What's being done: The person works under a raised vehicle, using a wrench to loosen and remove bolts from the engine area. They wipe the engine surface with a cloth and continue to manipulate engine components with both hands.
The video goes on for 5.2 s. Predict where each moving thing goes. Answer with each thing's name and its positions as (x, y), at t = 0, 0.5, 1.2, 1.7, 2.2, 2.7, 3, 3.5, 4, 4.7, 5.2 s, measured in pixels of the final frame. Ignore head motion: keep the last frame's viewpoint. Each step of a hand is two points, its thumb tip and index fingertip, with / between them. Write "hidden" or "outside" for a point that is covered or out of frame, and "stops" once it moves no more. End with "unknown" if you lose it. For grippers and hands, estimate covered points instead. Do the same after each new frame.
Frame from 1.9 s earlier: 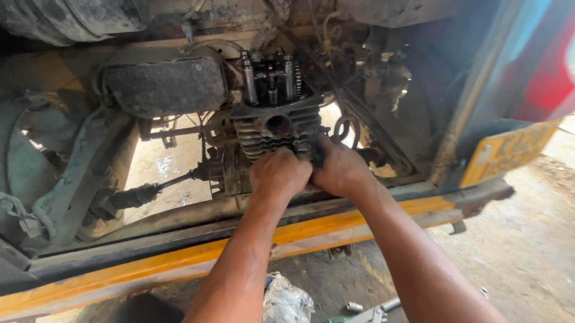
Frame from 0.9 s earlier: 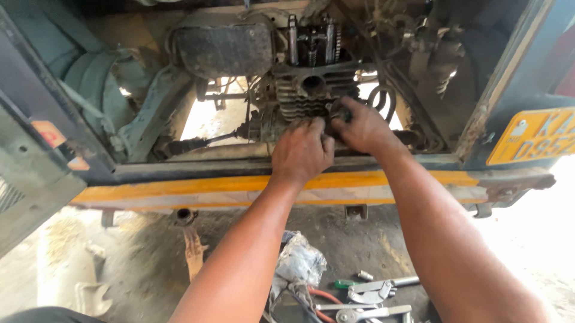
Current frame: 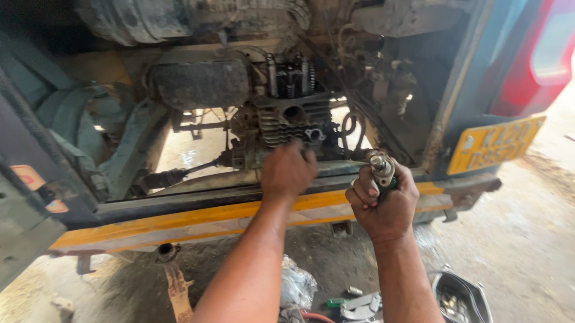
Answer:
metal chain tensioner: (382, 170) (460, 309) hidden hidden hidden hidden hidden hidden hidden hidden hidden
grey cloth rag: hidden hidden hidden hidden hidden hidden hidden hidden hidden outside (282, 315)
small green-handled screwdriver: hidden hidden hidden hidden hidden hidden hidden (372, 196) (388, 211) (365, 274) (354, 301)
long steel socket: hidden hidden hidden hidden (309, 140) (306, 142) (305, 143) (387, 151) (376, 206) (357, 266) (348, 293)
left hand: (307, 150)/(299, 154) (309, 154)/(303, 152) (297, 141)/(295, 134) (289, 135)/(291, 133) (286, 138)/(290, 139) (286, 139)/(289, 139) (288, 140)/(291, 141) (289, 138)/(292, 140) (289, 139)/(293, 140) stops
right hand: (393, 160)/(374, 161) (488, 293)/(472, 286) (325, 170)/(329, 152) (338, 126)/(336, 127) (320, 145)/(323, 143) (317, 140)/(319, 141) (316, 143)/(318, 142) (364, 155)/(352, 157) (369, 220)/(369, 219) (338, 294)/(352, 301) (288, 314)/(299, 307)

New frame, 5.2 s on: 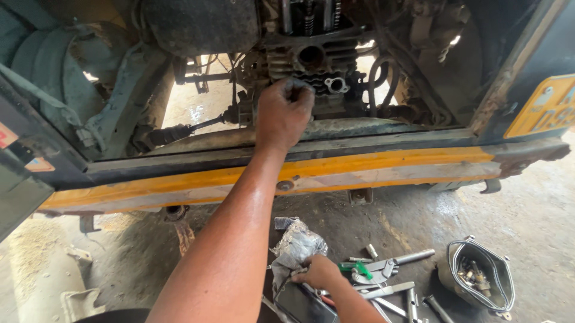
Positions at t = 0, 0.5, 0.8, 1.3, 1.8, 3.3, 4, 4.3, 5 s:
grey cloth rag: (289, 274) (290, 296) (283, 297) (294, 292) (294, 292) (349, 146) (359, 81) (365, 86) (355, 96)
left hand: (310, 88)/(311, 93) (311, 89)/(313, 97) (312, 93)/(313, 100) (309, 92)/(312, 97) (310, 91)/(312, 96) (360, 132)/(360, 107) (364, 68)/(355, 58) (356, 64)/(372, 66) (363, 125)/(353, 76)
right hand: (296, 274)/(307, 267) (295, 291)/(303, 268) (286, 317)/(293, 268) (287, 312)/(289, 278) (286, 316)/(284, 295) (397, 57)/(377, 75) (388, 79)/(368, 92) (362, 93)/(376, 67) (352, 100)/(350, 106)

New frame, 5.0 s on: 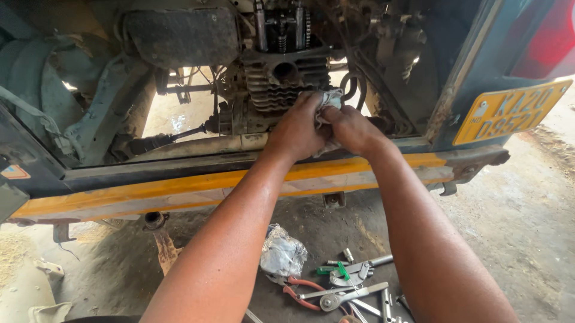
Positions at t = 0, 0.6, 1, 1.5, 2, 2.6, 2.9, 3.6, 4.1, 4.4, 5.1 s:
grey cloth rag: (329, 108) (332, 99) (316, 89) (343, 87) (370, 82) (339, 95) (323, 104) (334, 279) (317, 258) (316, 253) (262, 301)
left hand: (335, 134)/(325, 90) (339, 144)/(323, 78) (329, 147)/(334, 115) (336, 129)/(328, 77) (338, 128)/(334, 87) (336, 122)/(343, 94) (331, 111)/(325, 76) (327, 112)/(326, 110) (326, 112)/(327, 114) (326, 112)/(325, 114) (326, 117)/(326, 120)
right hand: (325, 111)/(324, 118) (333, 107)/(336, 105) (330, 106)/(333, 93) (355, 82)/(342, 81) (380, 71)/(359, 70) (352, 77)/(340, 83) (340, 83)/(319, 94) (315, 255)/(310, 238) (285, 291)/(296, 293) (302, 259)/(301, 254) (238, 300)/(228, 284)

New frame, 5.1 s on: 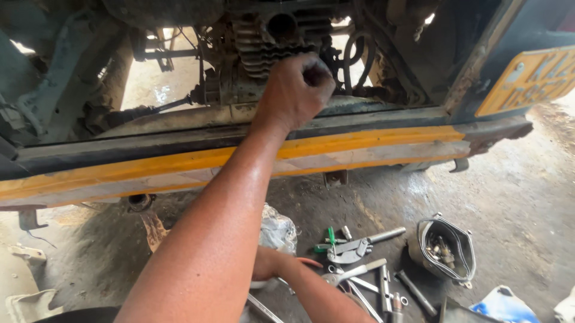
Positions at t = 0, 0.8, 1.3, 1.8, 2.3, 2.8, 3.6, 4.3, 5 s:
grey cloth rag: (258, 281) (255, 292) (255, 292) (255, 292) hidden hidden hidden hidden hidden
steel ring spanner: (361, 283) (368, 285) (369, 245) (362, 233) outside outside outside outside outside
left hand: (328, 83)/(328, 86) (329, 78)/(329, 84) (327, 82)/(327, 86) (328, 82)/(327, 82) (322, 83)/(322, 80) (323, 84)/(326, 84) outside outside outside
right hand: (233, 278)/(223, 262) (375, 288)/(390, 280) (336, 244)/(334, 240) (322, 223)/(329, 225) outside outside (332, 3)/outside outside/(396, 10) outside

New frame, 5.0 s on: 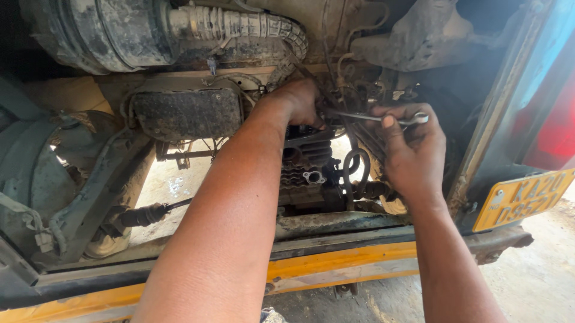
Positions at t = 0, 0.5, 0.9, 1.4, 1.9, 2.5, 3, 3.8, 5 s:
steel ring spanner: (376, 118) (370, 132) (368, 123) (362, 128) (374, 119) (364, 113) (368, 112) (385, 104) (362, 110)
left hand: (320, 130)/(316, 110) (321, 128)/(320, 110) (322, 128)/(317, 106) (321, 127)/(325, 114) (320, 126)/(326, 112) (321, 121)/(328, 113) (322, 118)/(325, 105) (328, 126)/(334, 94) (320, 126)/(337, 92)
right hand: (386, 117)/(391, 115) (369, 140)/(372, 133) (391, 143)/(391, 121) (380, 148)/(385, 147) (348, 111)/(376, 124) (358, 107)/(382, 126) (365, 107)/(380, 116) (353, 108)/(369, 109) (349, 101)/(360, 107)

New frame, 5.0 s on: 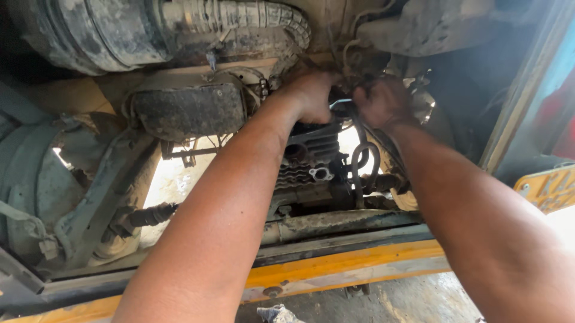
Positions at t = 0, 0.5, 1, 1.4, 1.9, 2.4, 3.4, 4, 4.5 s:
steel ring spanner: (368, 99) (396, 100) (375, 108) (369, 113) (370, 88) (382, 102) (358, 94) stops
left hand: (324, 118)/(342, 81) (329, 115)/(340, 80) (330, 114)/(343, 77) (323, 111)/(337, 79) (328, 117)/(342, 77) (324, 116)/(333, 78) (337, 112)/(332, 96) (320, 110)/(322, 104) (324, 109)/(326, 103)
right hand: (354, 90)/(367, 95) (362, 98)/(373, 95) (345, 117)/(349, 116) (333, 125)/(338, 120) (349, 106)/(361, 85) (351, 111)/(377, 85) (335, 118)/(335, 108) (332, 117)/(335, 98) (332, 119)/(333, 98)

